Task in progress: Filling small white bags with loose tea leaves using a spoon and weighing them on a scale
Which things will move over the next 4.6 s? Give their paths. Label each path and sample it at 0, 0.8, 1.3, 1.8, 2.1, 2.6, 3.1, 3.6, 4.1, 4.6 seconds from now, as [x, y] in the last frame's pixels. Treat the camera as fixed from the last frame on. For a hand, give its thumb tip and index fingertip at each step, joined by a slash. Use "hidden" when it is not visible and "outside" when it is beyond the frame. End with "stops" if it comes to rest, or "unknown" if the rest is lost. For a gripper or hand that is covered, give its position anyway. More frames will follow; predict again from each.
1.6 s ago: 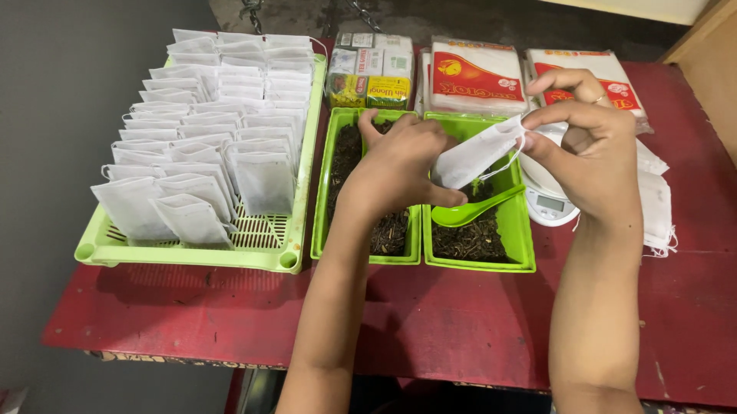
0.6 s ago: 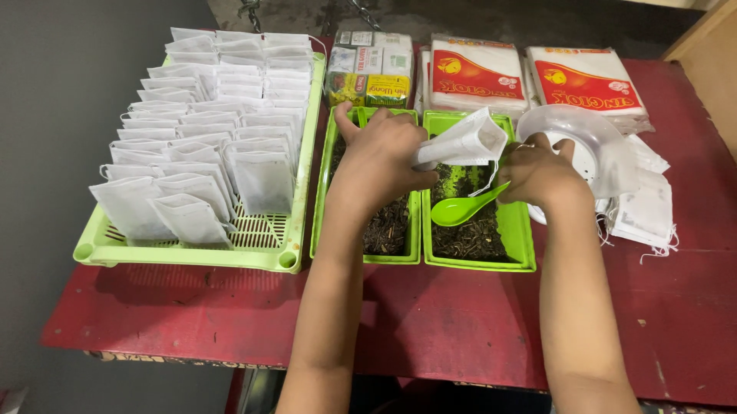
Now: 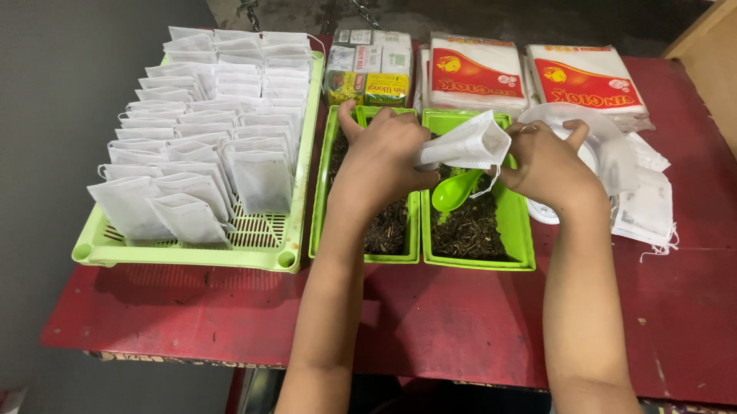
white drawstring tea bag: [466, 144] [470, 144] [471, 145] [470, 148] [453, 151] [430, 150] [442, 154] [434, 146] [436, 144] [452, 148]
green plastic spoon: [461, 186] [481, 178] [454, 208] [475, 201] [490, 189] [529, 131] [500, 109] [482, 173] [472, 212] [470, 211]
left hand: [430, 177]/[418, 163] [433, 178]/[422, 162] [434, 177]/[421, 157] [432, 181]/[417, 164] [421, 183]/[400, 172] [396, 174]/[387, 167] [434, 193]/[409, 179] [421, 175]/[401, 174] [424, 174]/[401, 166] [440, 176]/[432, 183]
right hand: [503, 165]/[503, 166] [516, 168]/[516, 159] [464, 183]/[467, 158] [513, 166]/[500, 156] [526, 148]/[519, 147] [614, 97]/[608, 93] [576, 103]/[573, 97] [513, 144]/[516, 138] [507, 184]/[527, 199] [454, 173]/[457, 163]

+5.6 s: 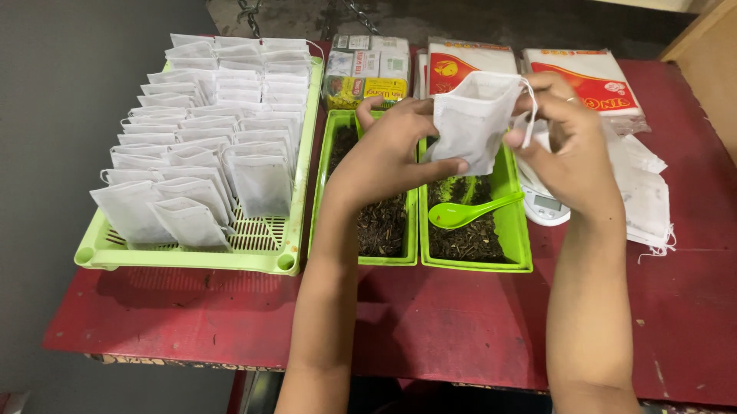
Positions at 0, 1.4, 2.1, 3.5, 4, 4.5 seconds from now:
white drawstring tea bag: [472, 122] [480, 121] [478, 110] [492, 83] [471, 102] [467, 108]
left hand: [463, 170]/[453, 158] [475, 159]/[465, 148] [463, 128]/[459, 125] [461, 106]/[463, 109] [446, 113]/[437, 116] [443, 117]/[436, 122]
right hand: [505, 133]/[504, 119] [484, 132]/[482, 144] [484, 121]/[475, 113] [483, 118]/[484, 107] [476, 122]/[479, 123] [477, 127]/[490, 122]

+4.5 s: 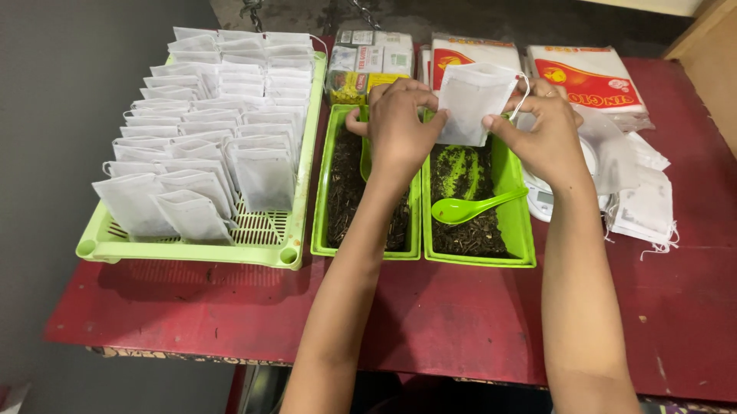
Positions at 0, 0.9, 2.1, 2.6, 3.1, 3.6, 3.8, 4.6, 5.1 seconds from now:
white drawstring tea bag: [472, 103] [588, 105] [589, 118] [585, 118] [585, 118] [590, 119] [592, 121] [573, 95] [384, 83]
left hand: [448, 113]/[441, 118] [551, 110]/[550, 119] [564, 112]/[557, 108] [548, 100]/[547, 100] [550, 93]/[546, 97] [571, 106]/[566, 103] [568, 110]/[569, 109] [538, 86]/[536, 85] [349, 83]/[354, 80]
right hand: [482, 123]/[495, 118] [606, 120]/[612, 119] [625, 136]/[625, 132] [660, 133]/[657, 130] [639, 137]/[636, 127] [612, 131]/[617, 120] [613, 130]/[621, 126] [598, 103]/[611, 100] [415, 85]/[421, 86]

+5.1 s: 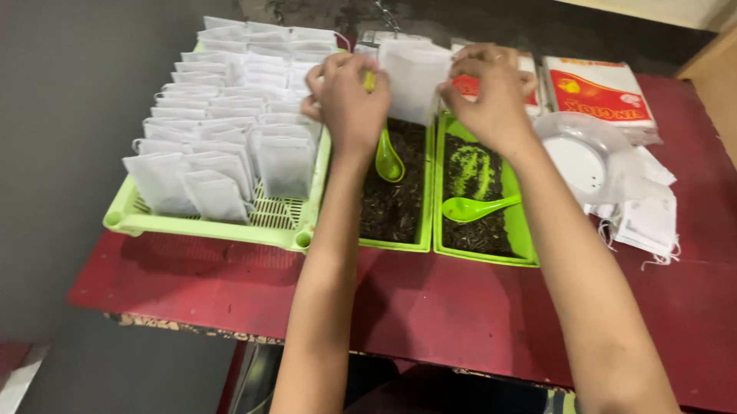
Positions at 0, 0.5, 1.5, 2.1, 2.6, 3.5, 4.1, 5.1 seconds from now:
white drawstring tea bag: [411, 80] [283, 135] [278, 176] stops
white drawstring tea bag: [648, 220] [648, 220] [648, 220] [648, 220] [648, 220] [648, 220] [655, 215] [593, 99]
left hand: [379, 78]/[383, 75] [244, 141]/[248, 136] [236, 164]/[234, 158] [301, 121]/[298, 118] [469, 104]/[466, 90] [656, 177]/[652, 157] [653, 185]/[649, 176] [567, 91]/[557, 98]
right hand: [442, 84]/[447, 85] [306, 137]/[313, 138] [307, 160]/[312, 165] [341, 133]/[342, 132] [501, 114]/[491, 110] [661, 195]/[661, 178] [664, 192]/[666, 182] [553, 147]/[583, 93]

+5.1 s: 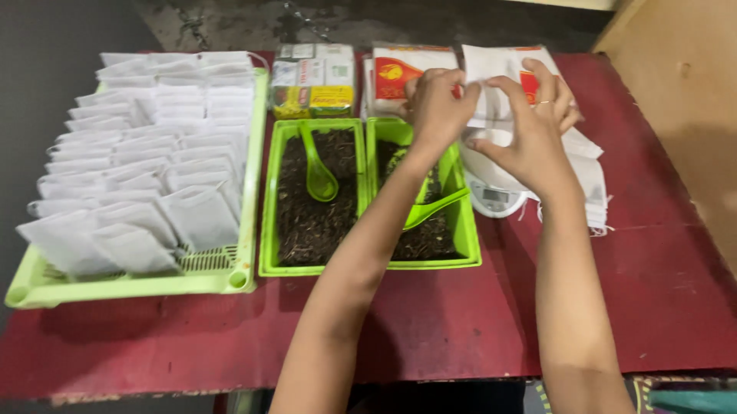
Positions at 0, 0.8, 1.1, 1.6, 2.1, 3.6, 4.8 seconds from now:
white drawstring tea bag: [495, 94] [391, 152] [387, 151] [383, 143] [388, 152] [384, 154] [381, 163]
left hand: [475, 87]/[470, 94] [377, 135]/[362, 129] [357, 127]/[361, 132] [359, 128]/[359, 133] [370, 136]/[368, 134] [367, 139]/[370, 140] [373, 144]/[376, 145]
right hand: [470, 145]/[486, 89] [400, 137]/[406, 131] [404, 137]/[405, 124] [413, 124]/[411, 119] [397, 142]/[403, 140] [389, 151]/[384, 125] [391, 149]/[390, 127]

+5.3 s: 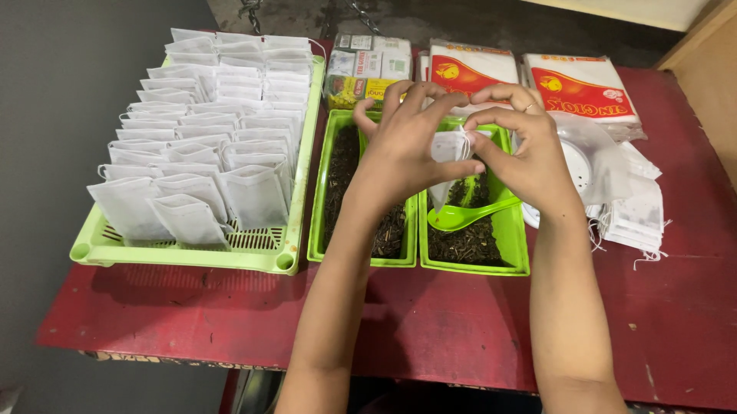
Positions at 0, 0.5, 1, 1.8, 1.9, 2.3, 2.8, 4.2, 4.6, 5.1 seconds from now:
green plastic spoon: [466, 215] [466, 215] [466, 215] [466, 215] [465, 214] [465, 207] [464, 179] [458, 169] [459, 165] [459, 197]
white drawstring tea bag: [448, 161] [459, 138] [465, 138] [432, 133] [430, 134] [430, 138] [432, 140] [433, 142] stops
left hand: [481, 171]/[467, 106] [457, 175]/[444, 145] [457, 205]/[455, 111] [403, 157]/[400, 152] [405, 161]/[400, 144] [406, 159]/[399, 150] [405, 161]/[401, 150] [406, 166]/[402, 156] [407, 169]/[404, 154] [401, 174]/[398, 170]
right hand: [468, 134]/[463, 131] [488, 119]/[491, 108] [502, 111]/[505, 104] [487, 200]/[480, 183] [488, 210]/[491, 196] [487, 206]/[497, 198] [494, 166]/[495, 159] [499, 166]/[505, 164] [483, 151]/[487, 143] [493, 195]/[479, 187]

